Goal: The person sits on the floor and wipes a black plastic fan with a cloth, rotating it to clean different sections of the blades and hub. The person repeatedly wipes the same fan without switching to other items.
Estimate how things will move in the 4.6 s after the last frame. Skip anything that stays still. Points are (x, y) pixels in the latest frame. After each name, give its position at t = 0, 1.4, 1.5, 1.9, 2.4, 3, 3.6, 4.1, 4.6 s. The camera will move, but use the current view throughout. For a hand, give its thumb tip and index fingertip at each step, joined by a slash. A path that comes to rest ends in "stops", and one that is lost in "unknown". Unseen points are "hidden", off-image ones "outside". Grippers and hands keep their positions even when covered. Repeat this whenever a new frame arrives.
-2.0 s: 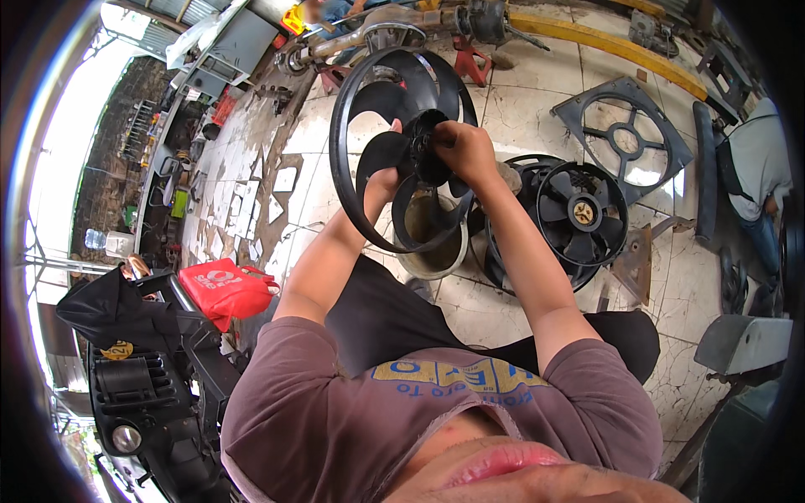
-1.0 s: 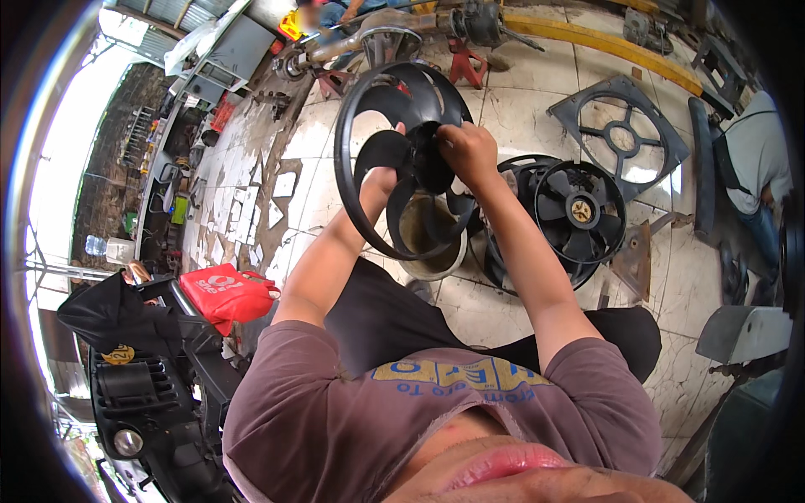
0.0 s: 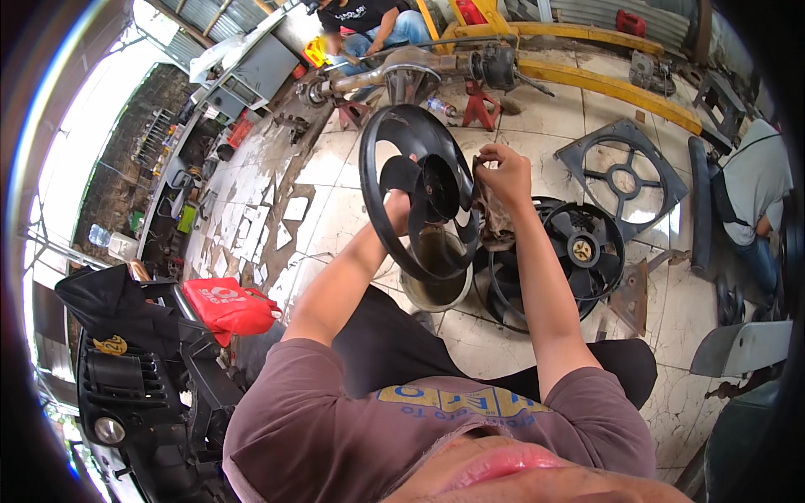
black plastic fan blade with outer ring: (425, 189) (436, 199) (435, 199) (405, 170) (386, 160) (403, 175) (408, 180) (415, 181) (418, 184)
dirty brown cloth rag: (494, 216) (514, 222) (510, 223) (500, 177) (505, 191) (517, 207) (505, 226) (498, 238) (497, 232)
left hand: (412, 162)/(438, 174) (425, 161)/(451, 175) (420, 158)/(447, 170) (379, 147)/(414, 151) (357, 158)/(393, 158) (370, 160)/(405, 159) (384, 166)/(422, 162) (400, 178)/(433, 173) (422, 176)/(432, 172)
right hand: (480, 165)/(482, 149) (456, 187)/(453, 182) (456, 188)/(452, 180) (500, 137)/(507, 123) (504, 130)/(513, 115) (452, 153)/(460, 140) (427, 172)/(428, 158) (427, 184)/(425, 172) (433, 186)/(432, 171)

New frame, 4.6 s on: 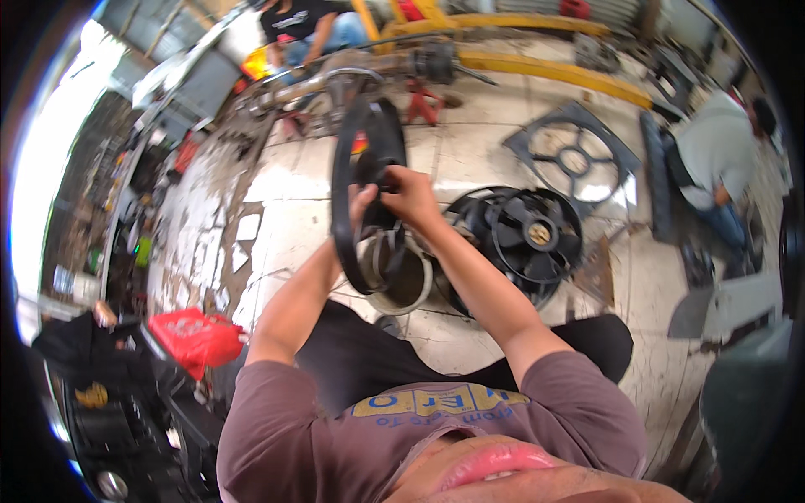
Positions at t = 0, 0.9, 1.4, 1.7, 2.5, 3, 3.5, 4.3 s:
black plastic fan blade with outer ring: (370, 191) (367, 184) (356, 187) (353, 178) (376, 191) stops
dirty brown cloth rag: (455, 229) (443, 219) (449, 207) (449, 217) (451, 232) hidden hidden hidden
left hand: (374, 182)/(383, 177) (341, 177)/(378, 169) (343, 196)/(358, 188) (315, 176)/(348, 177) (334, 178)/(362, 177) (362, 184)/(380, 180) (362, 173)/(388, 176) (361, 175)/(377, 170)
right hand: (385, 191)/(383, 176) (423, 160)/(426, 148) (430, 147)/(434, 137) (432, 155)/(437, 144) (406, 167)/(403, 156) (407, 187)/(406, 187) (401, 196)/(405, 191) (405, 195)/(399, 190)

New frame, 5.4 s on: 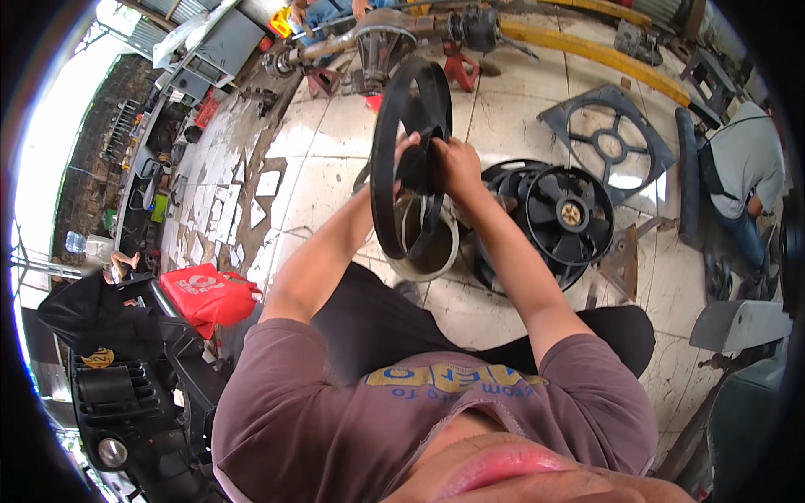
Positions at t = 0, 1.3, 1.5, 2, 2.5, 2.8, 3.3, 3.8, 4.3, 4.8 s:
black plastic fan blade with outer ring: (414, 161) (417, 177) (414, 184) (412, 186) (402, 167) (406, 173) (405, 176) (406, 179) (398, 169) (405, 175)
dirty brown cloth rag: hidden (507, 208) (506, 205) (478, 232) (492, 211) (501, 197) (496, 197) (502, 199) (481, 203) (495, 191)
left hand: (407, 141)/(417, 136) (403, 142)/(425, 147) (414, 157)/(436, 166) (401, 146)/(422, 155) (383, 127)/(416, 141) (390, 134)/(411, 146) (385, 138)/(403, 145) (393, 142)/(407, 149) (372, 135)/(413, 149) (377, 137)/(413, 149)
right hand: (433, 157)/(433, 149) (435, 161)/(431, 152) (432, 167)/(428, 160) (435, 168)/(432, 164) (443, 142)/(441, 132) (430, 163)/(423, 153) (426, 169)/(419, 158) (435, 166)/(432, 161) (456, 127)/(454, 120) (421, 162)/(420, 154)

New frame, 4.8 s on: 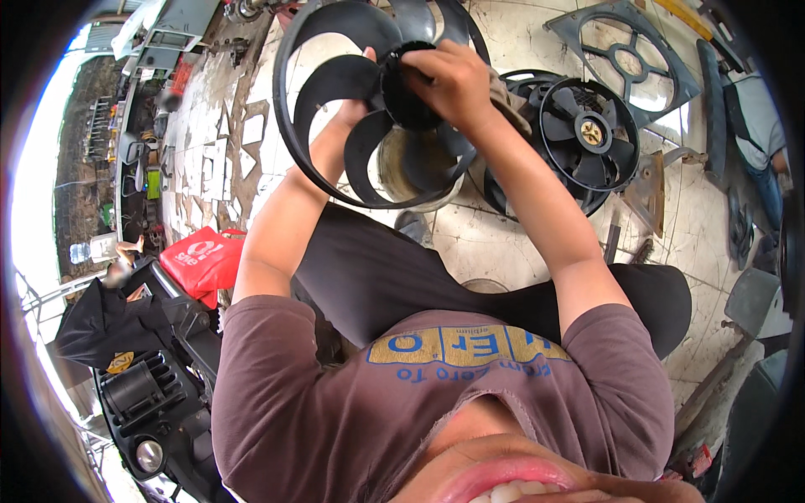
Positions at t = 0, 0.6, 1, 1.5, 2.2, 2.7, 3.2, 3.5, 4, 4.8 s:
black plastic fan blade with outer ring: (396, 91) (387, 82) (391, 75) (432, 61) (451, 73) (458, 77) (418, 82) (430, 80) (404, 82) (398, 60)
dirty brown cloth rag: (507, 103) (508, 139) (517, 140) (521, 134) (470, 118) (493, 135) (499, 52) (537, 85) (508, 91) (502, 86)
left hand: (356, 52)/(403, 61) (353, 52)/(396, 62) (357, 54)/(399, 64) (415, 41)/(454, 59) (429, 36)/(472, 53) (427, 44)/(470, 59) (374, 34)/(431, 45) (390, 34)/(442, 44) (374, 46)/(407, 56) (357, 28)/(399, 33)
right hand: (411, 72)/(408, 62) (494, 33)/(493, 22) (536, 117)/(547, 107) (540, 75)/(547, 82) (463, 47)/(459, 36) (486, 82)/(466, 73) outside (452, 23)/(455, 17) (423, 76)/(407, 65) (465, 31)/(459, 20)

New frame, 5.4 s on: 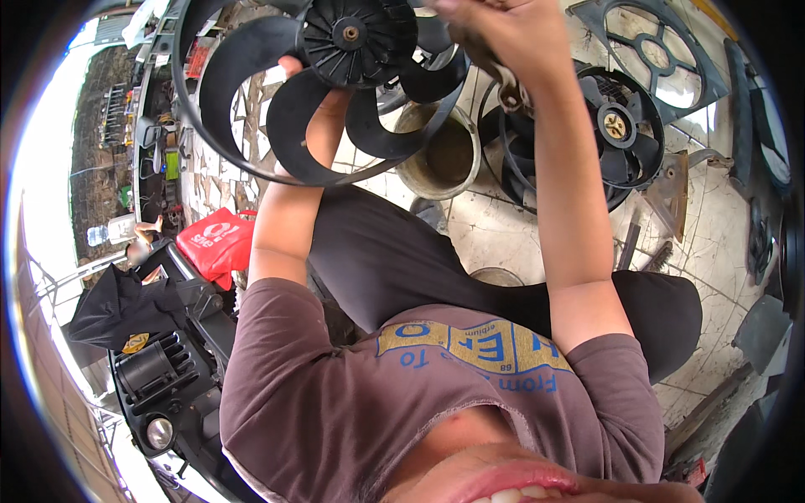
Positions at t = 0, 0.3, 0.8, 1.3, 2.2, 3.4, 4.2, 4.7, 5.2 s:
black plastic fan blade with outer ring: (346, 44) (338, 65) (358, 53) (375, 33) (370, 53) (473, 74) (412, 51) (352, 55) (319, 49)
dirty brown cloth rag: (501, 73) (516, 133) (459, 151) (465, 136) (502, 88) (531, 115) (514, 107) (500, 138) (500, 138)
left hand: (295, 47)/(350, 32) (288, 64)/(339, 46) (348, 45)/(389, 45) (364, 26)/(404, 28) (340, 30)/(365, 27) (463, 44)/(488, 54) (359, 10)/(388, 8) (307, 56)/(363, 29) (269, 63)/(326, 34)
right hand: (444, 3)/outside (369, 84)/(359, 76) (399, 95)/(372, 94) (423, 75)/(389, 74) (490, 10)/(479, 10) (503, 67)/(510, 61) (526, 84)/(526, 68) (442, 151)/(443, 152) (462, 164)/(463, 166)

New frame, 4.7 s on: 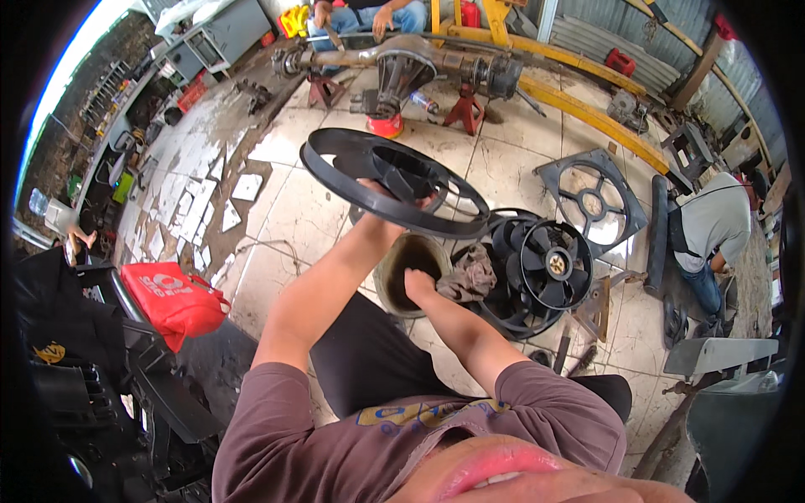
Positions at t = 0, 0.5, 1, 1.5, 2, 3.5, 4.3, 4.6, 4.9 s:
black plastic fan blade with outer ring: (396, 179) (383, 163) (382, 166) (405, 166) (422, 169) (417, 197) (419, 170) (421, 187) (424, 191)
dirty brown cloth rag: (469, 275) (469, 275) (469, 275) (480, 292) (491, 171) (503, 253) (493, 272) (502, 262) (504, 263)
left hand: (361, 162)/(412, 160) (344, 154)/(388, 152) (340, 157)/(383, 150) (364, 160)/(405, 157) (382, 159)/(440, 142) (389, 219)/(419, 194) (393, 216)/(414, 199) (390, 224)/(412, 203) (385, 231)/(408, 207)
right hand: (410, 278)/(410, 279) (422, 292)/(421, 293) (415, 281)/(412, 281) (458, 253)/(453, 252) (485, 171)/(483, 156) (468, 217)/(457, 204) (451, 225)/(430, 209) (489, 221)/(467, 209) (473, 225)/(454, 211)

